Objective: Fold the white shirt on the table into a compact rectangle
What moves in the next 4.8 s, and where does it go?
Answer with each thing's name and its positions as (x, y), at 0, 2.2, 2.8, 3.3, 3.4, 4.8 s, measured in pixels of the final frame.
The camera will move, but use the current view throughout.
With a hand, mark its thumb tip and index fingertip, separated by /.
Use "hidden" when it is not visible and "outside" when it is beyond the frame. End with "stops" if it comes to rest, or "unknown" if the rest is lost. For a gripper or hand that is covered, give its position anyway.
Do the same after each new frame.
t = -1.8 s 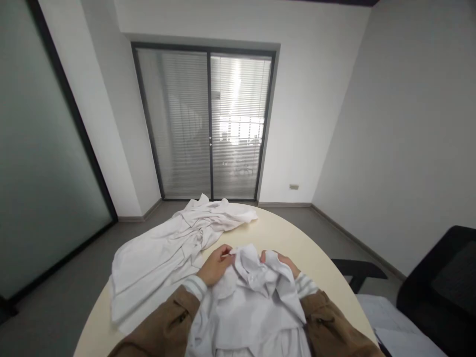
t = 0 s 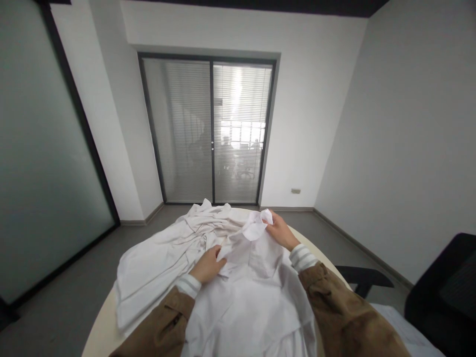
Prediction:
white button-up shirt: (249, 293) (249, 294) (249, 300) (243, 301) (242, 301) (228, 271)
left hand: (226, 259)/(228, 249) (215, 252)/(209, 244) (208, 255)/(203, 244) (201, 252)/(200, 242) (205, 250)/(202, 241) (208, 227)/(204, 220)
right hand: (262, 221)/(261, 220) (283, 246)/(294, 233) (271, 260)/(272, 248) (274, 300)/(262, 272) (274, 305)/(262, 271) unknown

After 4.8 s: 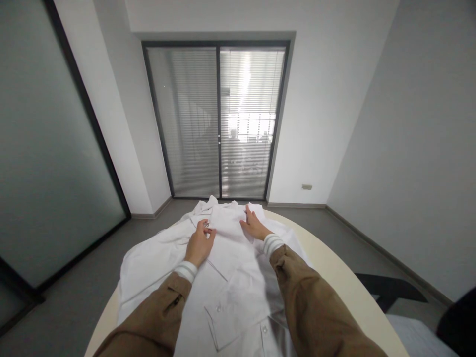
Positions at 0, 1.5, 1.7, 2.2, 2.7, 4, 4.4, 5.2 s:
white button-up shirt: (234, 280) (253, 311) (251, 312) (246, 316) (248, 312) (252, 302) (257, 299) (252, 285)
left hand: (213, 230)/(208, 222) (196, 253)/(194, 245) (198, 252)/(197, 248) (200, 253)/(197, 254) (210, 256)/(209, 254) (249, 303)/(246, 289) (249, 325)/(265, 317) (264, 310)/(265, 307)

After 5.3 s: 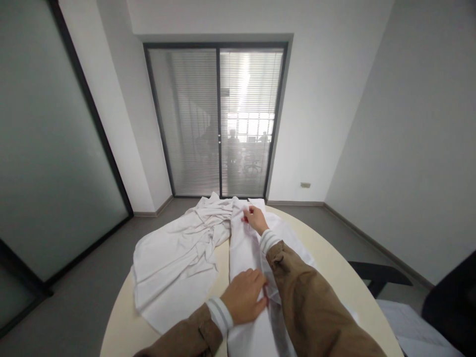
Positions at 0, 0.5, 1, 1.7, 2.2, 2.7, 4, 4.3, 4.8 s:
white button-up shirt: (253, 266) (256, 276) (265, 284) (278, 289) (285, 295) (285, 293) (280, 291) (280, 291) (278, 297)
left hand: (267, 302)/(266, 290) (269, 347)/(276, 338) outside/(295, 333) (263, 301)/(262, 268) (267, 300)/(269, 269) (268, 297)/(265, 268) (266, 301)/(268, 268) (266, 302)/(270, 267) (264, 300)/(269, 271)
right hand: (242, 210)/(243, 213) (248, 221)/(253, 214) (263, 260)/(264, 260) (297, 245)/(302, 243) unknown

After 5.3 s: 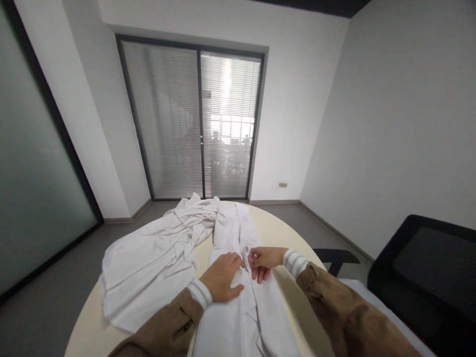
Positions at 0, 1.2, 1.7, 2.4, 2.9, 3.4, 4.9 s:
white button-up shirt: (248, 286) (238, 271) (238, 273) (254, 287) (261, 284) (258, 282) (258, 281)
right hand: (245, 268)/(250, 264) (254, 216)/(254, 218) (255, 223)/(252, 220) (248, 260)/(249, 245) (251, 252)/(250, 237) (243, 244)/(250, 233) (267, 231)/(269, 229)

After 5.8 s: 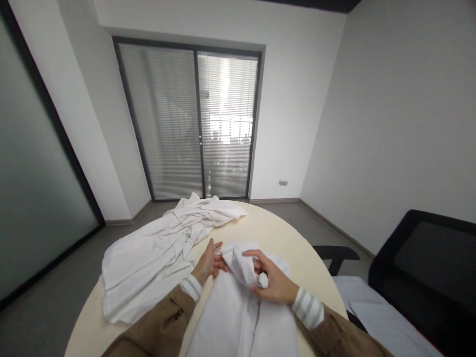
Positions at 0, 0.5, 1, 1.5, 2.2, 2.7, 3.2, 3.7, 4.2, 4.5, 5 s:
white button-up shirt: (245, 302) (245, 295) (245, 291) (246, 291) (241, 289) (238, 288) (237, 292) (235, 289) (234, 287) (233, 286) (235, 265)
left hand: (216, 238)/(222, 243) (216, 245)/(215, 246) (212, 245)/(216, 244) (216, 255)/(215, 254) (222, 260)/(221, 259) (210, 252)/(210, 252) (215, 255)/(218, 255) (216, 241)/(219, 242) (215, 254)/(214, 251) (215, 257)/(211, 258) (220, 256)/(211, 238)
right hand: (251, 291)/(243, 256) (244, 275)/(235, 248) (257, 256)/(260, 263) (258, 246)/(260, 240) (257, 244)/(256, 235) (258, 250)/(254, 241) (256, 248)/(253, 246) (254, 253)/(253, 236) (253, 248)/(251, 241) (254, 248)/(253, 240) (257, 244)/(262, 230)

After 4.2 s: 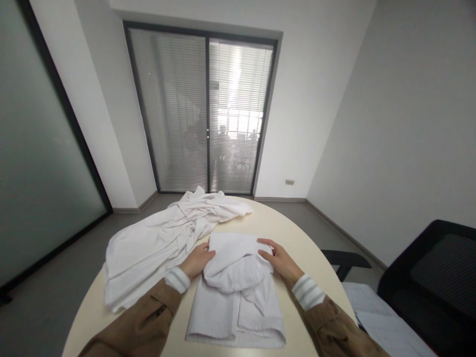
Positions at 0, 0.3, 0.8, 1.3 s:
white button-up shirt: (237, 288) (237, 288) (239, 265) (240, 266)
left hand: (220, 252)/(218, 248) (219, 255)/(214, 256) (224, 255)/(216, 235) (215, 258)/(212, 241)
right hand: (260, 250)/(257, 241) (261, 249)/(259, 240) (264, 245)/(269, 230) (265, 246)/(262, 235)

